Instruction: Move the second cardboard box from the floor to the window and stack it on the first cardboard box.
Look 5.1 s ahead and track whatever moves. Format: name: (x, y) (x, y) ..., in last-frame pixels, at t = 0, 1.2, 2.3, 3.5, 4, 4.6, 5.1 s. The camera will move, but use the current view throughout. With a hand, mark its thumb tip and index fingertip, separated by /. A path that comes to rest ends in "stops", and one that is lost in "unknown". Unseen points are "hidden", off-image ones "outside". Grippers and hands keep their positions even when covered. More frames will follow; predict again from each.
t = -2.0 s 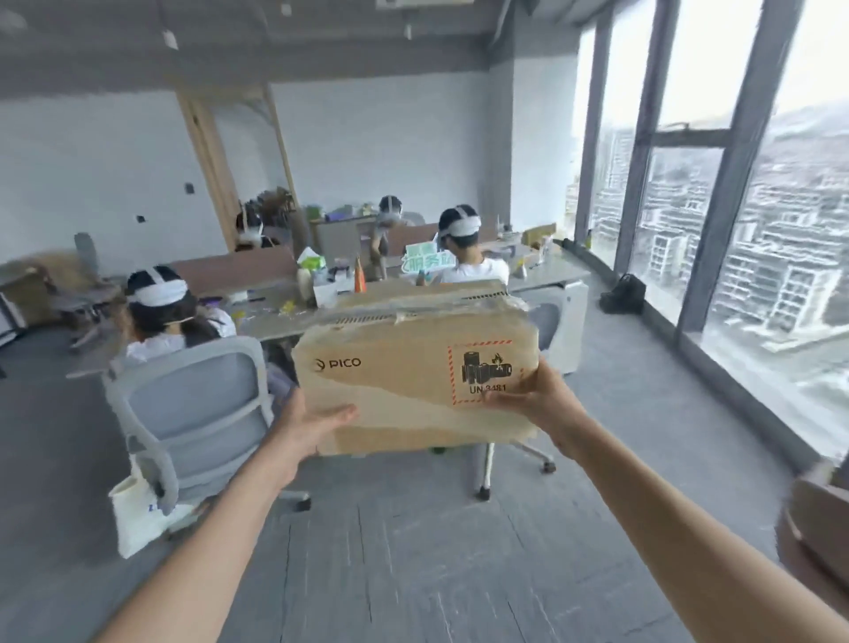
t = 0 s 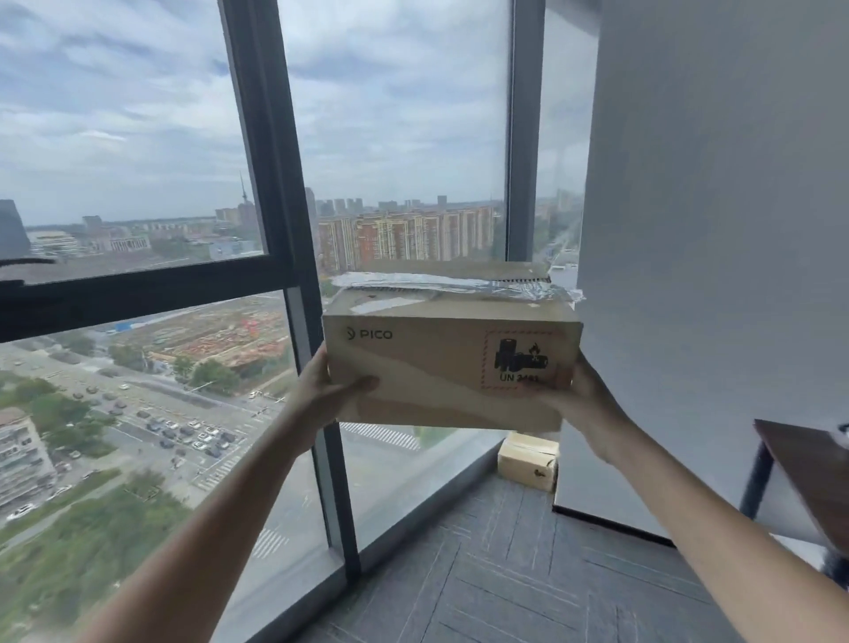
PICO cardboard box with loose tape: (452, 347) (497, 289) (521, 321) (527, 415) (527, 421) (528, 422) (528, 412)
left hand: (378, 383)/(359, 346) (467, 293)/(463, 284) (502, 338)/(499, 331) (506, 438)/(501, 430) (505, 447)/(500, 444) stops
right hand: (519, 392)/(532, 344) (514, 302)/(526, 292) (538, 342)/(547, 335) (544, 449)/(550, 444) (546, 458)/(547, 455) (545, 459)/(548, 458) (542, 451)/(553, 456)

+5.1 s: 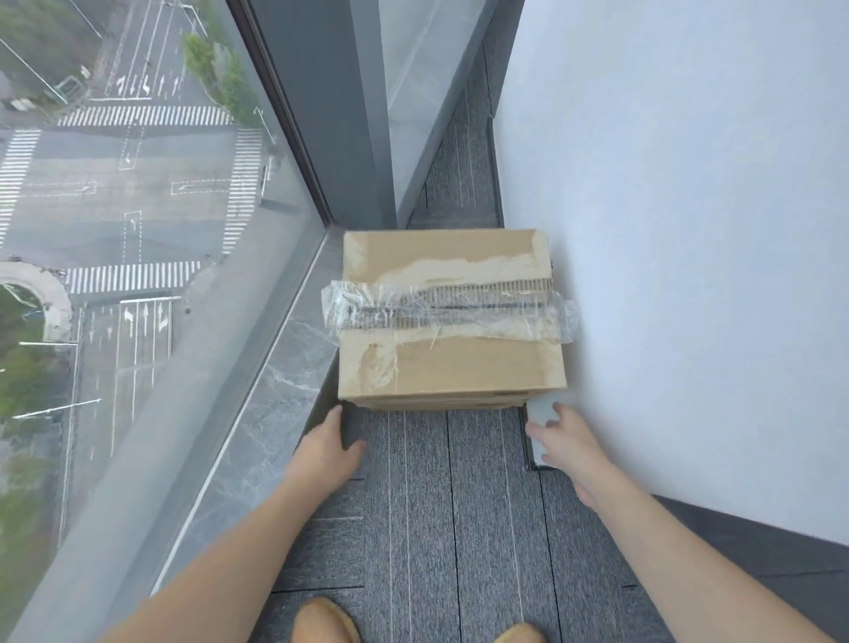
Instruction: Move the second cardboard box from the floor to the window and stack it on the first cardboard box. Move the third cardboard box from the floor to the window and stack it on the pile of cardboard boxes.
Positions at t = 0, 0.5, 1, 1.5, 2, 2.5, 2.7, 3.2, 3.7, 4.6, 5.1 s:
left hand: (363, 440)/(339, 402) outside/(116, 629) unknown
right hand: (524, 427)/(551, 406) outside/(461, 553) unknown

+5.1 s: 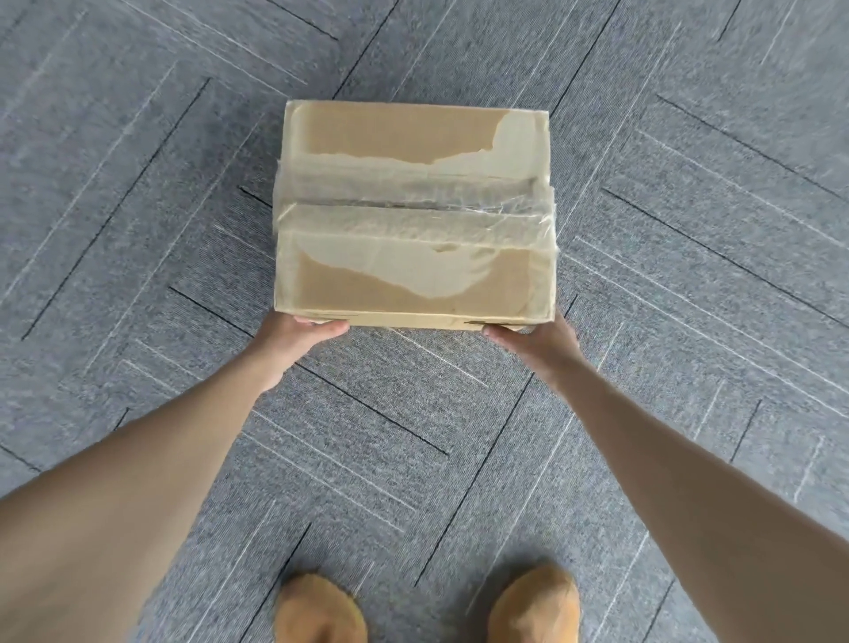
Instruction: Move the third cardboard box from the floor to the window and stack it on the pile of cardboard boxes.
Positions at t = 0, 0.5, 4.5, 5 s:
taped PICO cardboard box: (415, 216) (409, 242) hidden hidden
left hand: (352, 334)/(328, 310) (292, 319)/(268, 266) unknown
right hand: (480, 336)/(508, 298) (535, 296)/(561, 223) unknown

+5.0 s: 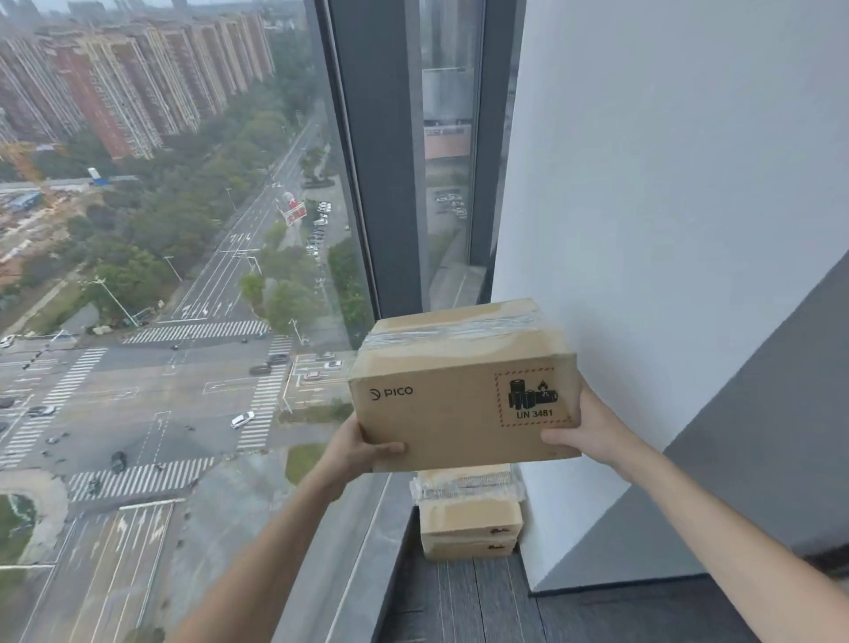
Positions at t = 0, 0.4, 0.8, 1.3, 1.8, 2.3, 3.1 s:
taped PICO cardboard box: (466, 387) (470, 416) (474, 447) (474, 465) stops
left hand: (404, 452)/(390, 420) (417, 466)/(406, 444) (438, 490)/(422, 476) (437, 517)/(425, 508) (437, 532)/(425, 523) (437, 532)/(429, 524) (432, 507)/(405, 474)
right hand: (547, 438)/(547, 370) (525, 463)/(529, 424) (522, 492)/(523, 461) (519, 521)/(519, 511) (514, 524)/(518, 524) (518, 522)/(518, 517) (523, 490)/(523, 469)

